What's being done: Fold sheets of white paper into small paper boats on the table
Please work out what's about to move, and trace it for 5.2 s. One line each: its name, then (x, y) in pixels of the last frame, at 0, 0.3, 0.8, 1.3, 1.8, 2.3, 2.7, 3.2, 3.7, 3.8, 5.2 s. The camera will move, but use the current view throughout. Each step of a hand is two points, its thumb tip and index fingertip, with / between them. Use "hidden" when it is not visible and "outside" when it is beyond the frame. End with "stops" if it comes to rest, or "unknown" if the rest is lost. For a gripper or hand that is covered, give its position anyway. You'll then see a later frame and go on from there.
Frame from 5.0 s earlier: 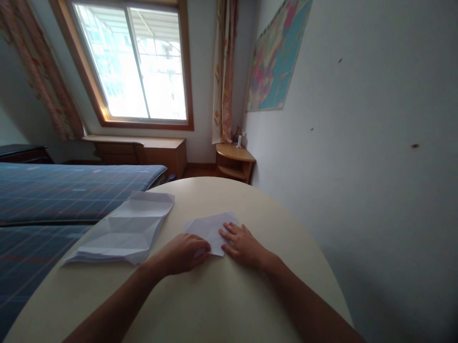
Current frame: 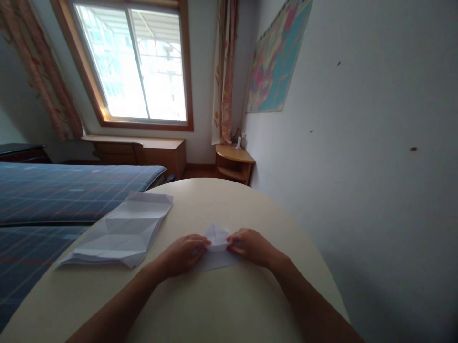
folded white paper sheet: (218, 247) (217, 248) (220, 245) (219, 239) (217, 238) (217, 240) (216, 242) (218, 244) (214, 231) (209, 221) (220, 254)
left hand: (204, 250)/(212, 249) (201, 247)/(212, 238) (203, 255)/(219, 247) (212, 254)/(214, 235) (213, 256)/(216, 240) (213, 256)/(216, 244) (212, 257)/(211, 245) (214, 269)/(219, 237) (198, 234)/(205, 229) (198, 227)/(200, 233) (213, 259)/(222, 239)
right hand: (229, 247)/(226, 246) (228, 243)/(226, 238) (227, 238)/(219, 232) (223, 241)/(230, 224) (221, 246)/(221, 230) (222, 246)/(221, 231) (222, 244)/(219, 229) (225, 238)/(222, 226) (242, 213)/(230, 217) (244, 212)/(230, 213) (226, 237)/(224, 222)

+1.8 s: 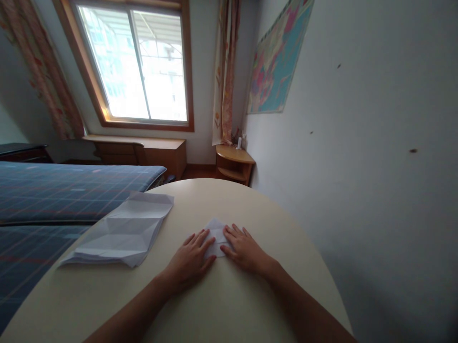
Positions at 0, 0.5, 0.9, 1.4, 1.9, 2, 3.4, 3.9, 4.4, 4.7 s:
folded white paper sheet: (218, 238) (217, 241) (216, 243) (219, 244) (214, 232) (209, 222) (220, 254) (218, 256) (212, 258) (209, 251)
left hand: (214, 257)/(216, 240) (214, 257)/(216, 244) (212, 257)/(212, 245) (214, 270)/(219, 238) (198, 234)/(206, 229) (199, 227)/(201, 233) (213, 259)/(222, 240) (209, 264)/(220, 237) (206, 254)/(211, 233) (203, 246)/(205, 229)
right hand: (221, 247)/(221, 231) (223, 246)/(221, 232) (222, 245)/(219, 229) (225, 239)/(223, 226) (242, 214)/(230, 218) (244, 213)/(231, 214) (226, 238)/(224, 223) (222, 243)/(216, 231) (220, 271)/(211, 249) (221, 274)/(212, 249)

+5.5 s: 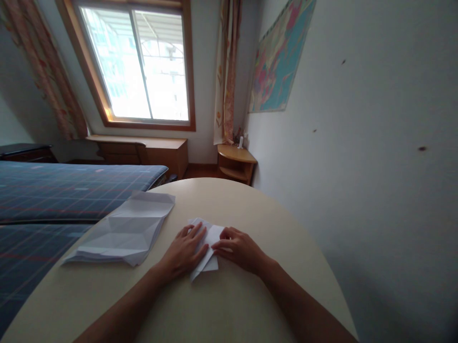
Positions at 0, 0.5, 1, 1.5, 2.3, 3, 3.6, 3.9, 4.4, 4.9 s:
folded white paper sheet: (210, 248) (210, 250) (210, 248) (210, 245) (218, 237) (218, 232) (216, 229) stops
left hand: (206, 246)/(207, 230) (207, 245)/(207, 229) (210, 253)/(207, 229) (209, 248)/(205, 229) (207, 244)/(205, 231) (200, 241)/(204, 230) (199, 244)/(207, 242) (194, 242)/(202, 241) (195, 231)/(197, 232) (191, 235)/(201, 227)
right hand: (215, 253)/(212, 250) (223, 258)/(209, 253) (219, 264)/(218, 264) (219, 262)/(219, 259) (218, 265)/(228, 242) (235, 243)/(234, 236) (231, 238)/(228, 232) (229, 242)/(230, 236) (235, 226)/(234, 225) (237, 224)/(234, 218)

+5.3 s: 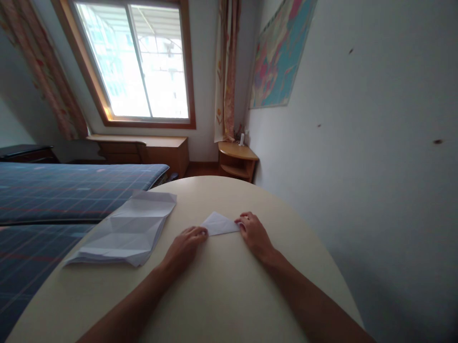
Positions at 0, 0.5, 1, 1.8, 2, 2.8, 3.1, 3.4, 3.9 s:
folded white paper sheet: (219, 225) (218, 226) (219, 227) (218, 224) (217, 226) (218, 216) (217, 216) (216, 219) (226, 237)
left hand: (199, 238)/(210, 238) (206, 244)/(215, 237) (213, 248)/(216, 235) (209, 245)/(215, 229) (206, 242)/(213, 227) (200, 230)/(195, 214) (202, 228)/(198, 216) (201, 227)/(200, 225) (204, 242)/(210, 244)
right hand: (242, 225)/(234, 222) (217, 248)/(222, 226) (230, 237)/(229, 223) (226, 234)/(223, 222) (225, 234)/(222, 221) (240, 218)/(239, 219) (240, 217)/(239, 219) (240, 219)/(238, 219) (243, 228)/(237, 228)

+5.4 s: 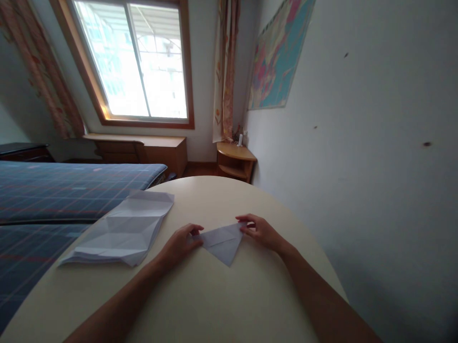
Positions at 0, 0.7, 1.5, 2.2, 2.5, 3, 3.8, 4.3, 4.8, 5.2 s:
folded white paper sheet: (224, 243) (218, 222) (217, 229) (220, 236) (220, 235) (217, 240) (215, 246) (220, 244) (212, 242) (216, 238)
left hand: (200, 240)/(203, 231) (195, 228)/(197, 227) (199, 240)/(213, 234) (208, 245)/(220, 235) (212, 248)/(223, 240) (211, 244)/(217, 240) (206, 231)/(203, 222) (212, 249)/(214, 232) (204, 247)/(210, 231) (207, 247)/(215, 234)
right hand: (240, 229)/(235, 219) (241, 227)/(239, 227) (222, 247)/(215, 247) (221, 244)/(219, 235) (220, 244)/(223, 242) (220, 243)/(222, 242) (223, 228)/(225, 226) (228, 229)/(229, 226) (212, 253)/(213, 231) (216, 248)/(218, 229)

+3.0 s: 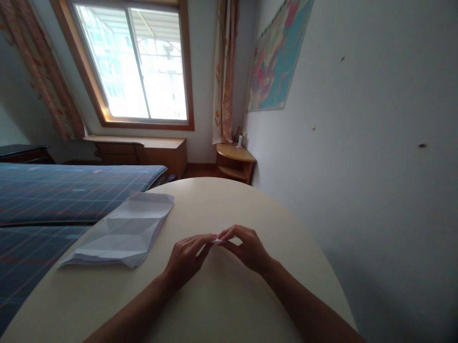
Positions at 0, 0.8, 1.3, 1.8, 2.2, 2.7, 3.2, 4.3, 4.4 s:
left hand: (211, 245)/(217, 241) (206, 232)/(202, 224) (212, 250)/(214, 234) (204, 248)/(210, 232) (207, 248)/(215, 235) (209, 248)/(216, 240) (203, 245)/(214, 245) (207, 248)/(210, 251) (207, 246)/(209, 250)
right hand: (220, 244)/(221, 243) (222, 229)/(225, 227) (228, 230)/(228, 227) (212, 254)/(213, 232) (216, 249)/(218, 230) (215, 252)/(217, 232) (218, 270)/(216, 239) (225, 245)/(220, 248) (226, 244)/(222, 246)

